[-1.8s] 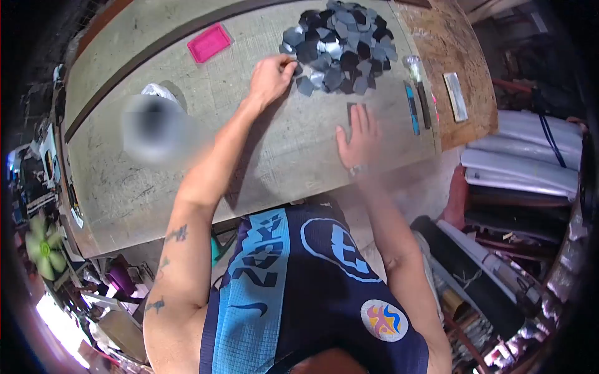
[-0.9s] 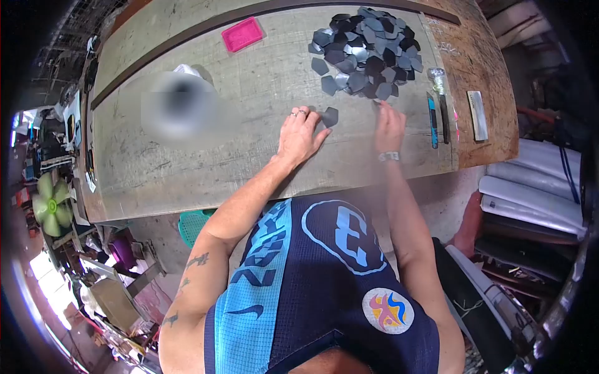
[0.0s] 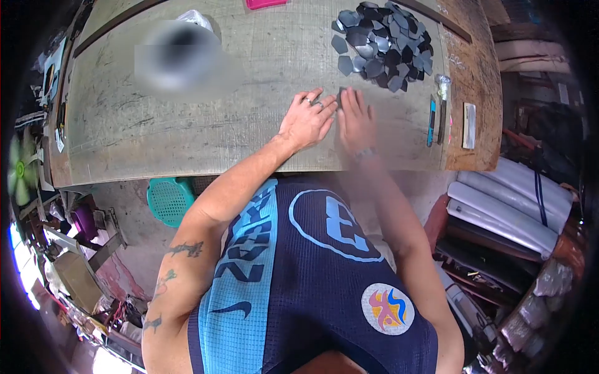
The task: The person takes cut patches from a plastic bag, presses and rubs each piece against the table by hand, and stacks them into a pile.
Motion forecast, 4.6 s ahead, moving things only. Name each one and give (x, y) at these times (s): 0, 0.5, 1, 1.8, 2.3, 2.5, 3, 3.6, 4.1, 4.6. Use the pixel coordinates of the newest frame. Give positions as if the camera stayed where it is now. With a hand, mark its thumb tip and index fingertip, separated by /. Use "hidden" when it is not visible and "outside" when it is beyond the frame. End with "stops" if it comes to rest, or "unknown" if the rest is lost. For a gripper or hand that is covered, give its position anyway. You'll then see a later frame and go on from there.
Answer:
dark sandpaper piece: (346, 97) (350, 109) (344, 101) (347, 94) (350, 121) (365, 120) (364, 114) (322, 100) (318, 105) (314, 91)
dark gray pentagon patch: (337, 103) (341, 99) (336, 105) (339, 102) (342, 101) (344, 100) (315, 106) (310, 104) (306, 106) (304, 107)
left hand: (330, 120)/(335, 104) (328, 124)/(336, 110) (327, 127)/(332, 116) (327, 127)/(333, 115) (327, 122)/(337, 110) (330, 109)/(351, 94) (320, 116)/(309, 95) (304, 132)/(307, 112) (300, 134)/(302, 116) (300, 134)/(300, 119)
right hand: (340, 114)/(344, 93) (342, 122)/(342, 102) (337, 118)/(336, 99) (338, 111)/(342, 92) (342, 138)/(347, 117) (352, 136)/(362, 115) (371, 117)/(368, 115) (311, 124)/(312, 103) (312, 127)/(311, 104) (317, 121)/(305, 91)

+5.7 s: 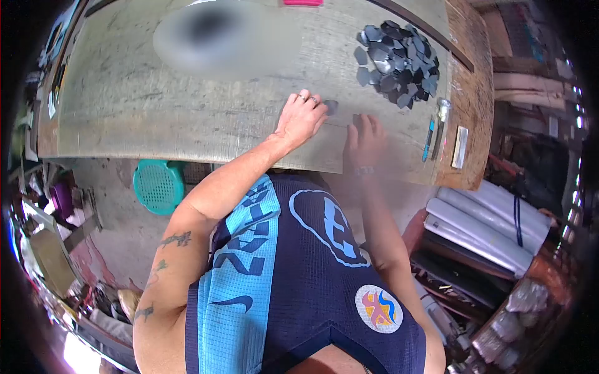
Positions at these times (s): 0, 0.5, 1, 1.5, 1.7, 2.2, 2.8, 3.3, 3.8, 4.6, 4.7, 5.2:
dark sandpaper piece: (360, 122) (353, 106) (343, 99) (343, 92) (342, 91) (364, 129) stops
dark gray pentagon patch: (329, 108) (336, 97) (333, 95) (333, 95) (332, 94) (338, 97) (351, 106) (203, 30) (207, 24) hidden hidden hidden
left hand: (325, 120)/(327, 107) (325, 125)/(330, 108) (325, 125)/(329, 106) (326, 126)/(330, 107) (325, 126)/(330, 108) (329, 117)/(323, 92) (351, 115)/(345, 106) (221, 34)/(212, 39) (210, 58)/(206, 45) (278, 56)/(274, 44) (321, 83)/(317, 73) (363, 83)/(360, 74)
right hand: (351, 127)/(364, 114) (345, 111)/(345, 102) (336, 112)/(336, 93) (336, 106)/(335, 86) (335, 106)/(335, 86) (356, 140)/(360, 120) (358, 139)/(362, 120) stops

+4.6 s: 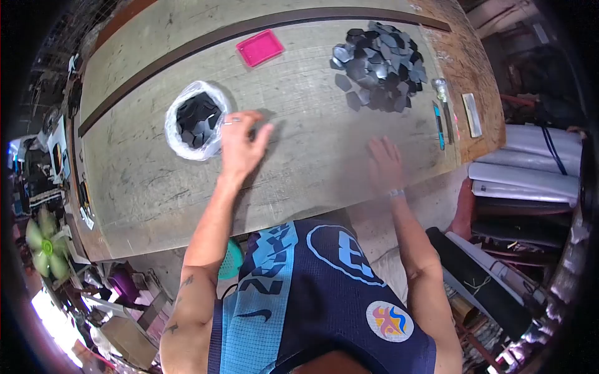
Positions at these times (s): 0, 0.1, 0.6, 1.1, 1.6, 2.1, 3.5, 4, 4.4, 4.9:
dark sandpaper piece: (376, 148) (375, 149) (374, 152) (382, 144) (353, 134) (345, 126) (354, 127) (341, 128) (348, 130) (349, 127)
dark gray pentagon patch: (354, 100) (354, 100) (352, 99) (343, 128) (347, 133) stops
left hand: (269, 129)/(260, 119) (316, 134)/(309, 125) (355, 108)/(349, 101) (337, 140)/(327, 131) (349, 162)/(345, 144) stops
right hand: (373, 162)/(370, 143) (372, 162)/(370, 143) (370, 163)/(373, 143) (380, 152)/(377, 143) (351, 152)/(346, 133) (353, 142)/(346, 122) (357, 142)/(348, 124) (357, 146)/(337, 125) (363, 153)/(343, 132) (361, 147)/(348, 124)

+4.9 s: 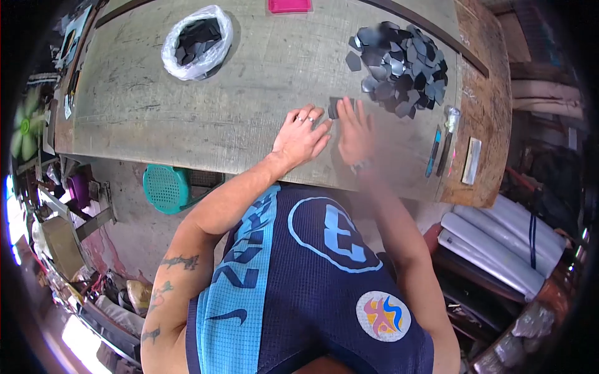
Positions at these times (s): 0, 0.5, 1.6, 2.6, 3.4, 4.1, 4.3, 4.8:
dark sandpaper piece: (340, 107) (345, 129) (333, 119) (325, 115) (335, 129) (332, 120) (331, 107) (372, 139)
dark gray pentagon patch: (334, 111) (335, 108) (322, 118) (321, 118) (322, 114) (320, 114) (318, 115) (310, 113)
left hand: (326, 138)/(329, 122) (323, 133)/(329, 117) (318, 140)/(312, 122) (313, 149)/(317, 129) (313, 148)/(317, 128) (313, 148)/(317, 127) (314, 149)/(318, 128) (316, 133)/(306, 111)
right hand: (343, 132)/(340, 103) (339, 145)/(346, 123) (332, 126)/(333, 116) (326, 144)/(320, 112) (326, 156)/(326, 124) (326, 148)/(323, 117) (329, 131)/(328, 105) (357, 155)/(368, 135)

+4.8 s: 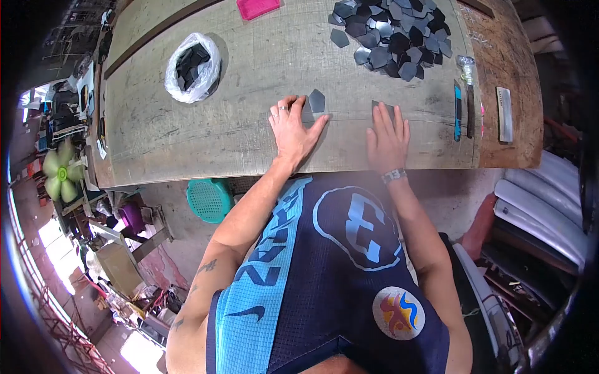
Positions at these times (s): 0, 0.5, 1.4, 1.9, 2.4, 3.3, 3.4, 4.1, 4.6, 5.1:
dark sandpaper piece: (382, 110) (381, 104) (397, 113) (399, 112) (401, 114) (392, 110) (393, 110) (386, 114) (354, 79) (342, 87)
dark gray pentagon patch: (316, 101) (314, 102) (289, 95) (201, 77) (202, 69) hidden hidden hidden hidden hidden
dark gray pentagon patch: (340, 38) (340, 38) (340, 38) (340, 38) (340, 38) (342, 47) (342, 52) (325, 84) (334, 86) (331, 87)
left hand: (320, 118)/(303, 100) (322, 113)/(308, 96) (266, 98)/(267, 98) (171, 79)/(175, 78) (267, 117)/(267, 105) (350, 64)/(340, 39) (349, 64)/(341, 43) (315, 94)/(305, 83) (330, 109)/(319, 93) (334, 129)/(331, 102)
right hand: (370, 131)/(376, 108) (390, 96)/(387, 96) (398, 110)/(404, 112) (398, 111)/(410, 112) (399, 115)/(409, 116) (388, 110)/(400, 113) (387, 111)/(400, 113) (384, 115)/(394, 111) (355, 80)/(354, 77) (335, 101)/(334, 83)

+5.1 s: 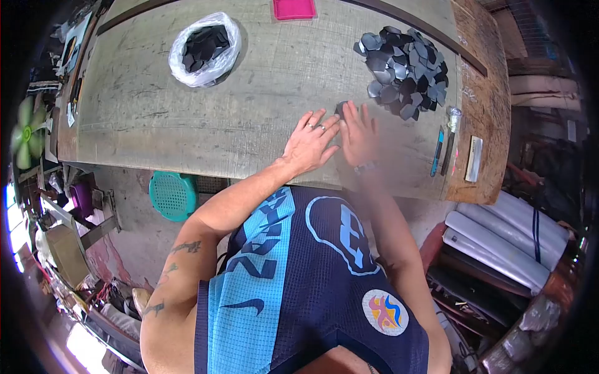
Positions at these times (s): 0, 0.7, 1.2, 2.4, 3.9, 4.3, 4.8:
dark sandpaper piece: (351, 112) (341, 103) (348, 107) (357, 116) (352, 124) (351, 120) (348, 116)
left hand: (335, 149)/(339, 124) (337, 148)/(338, 124) (337, 148)/(339, 122) (337, 146)/(342, 119) (333, 133)/(336, 111) stops

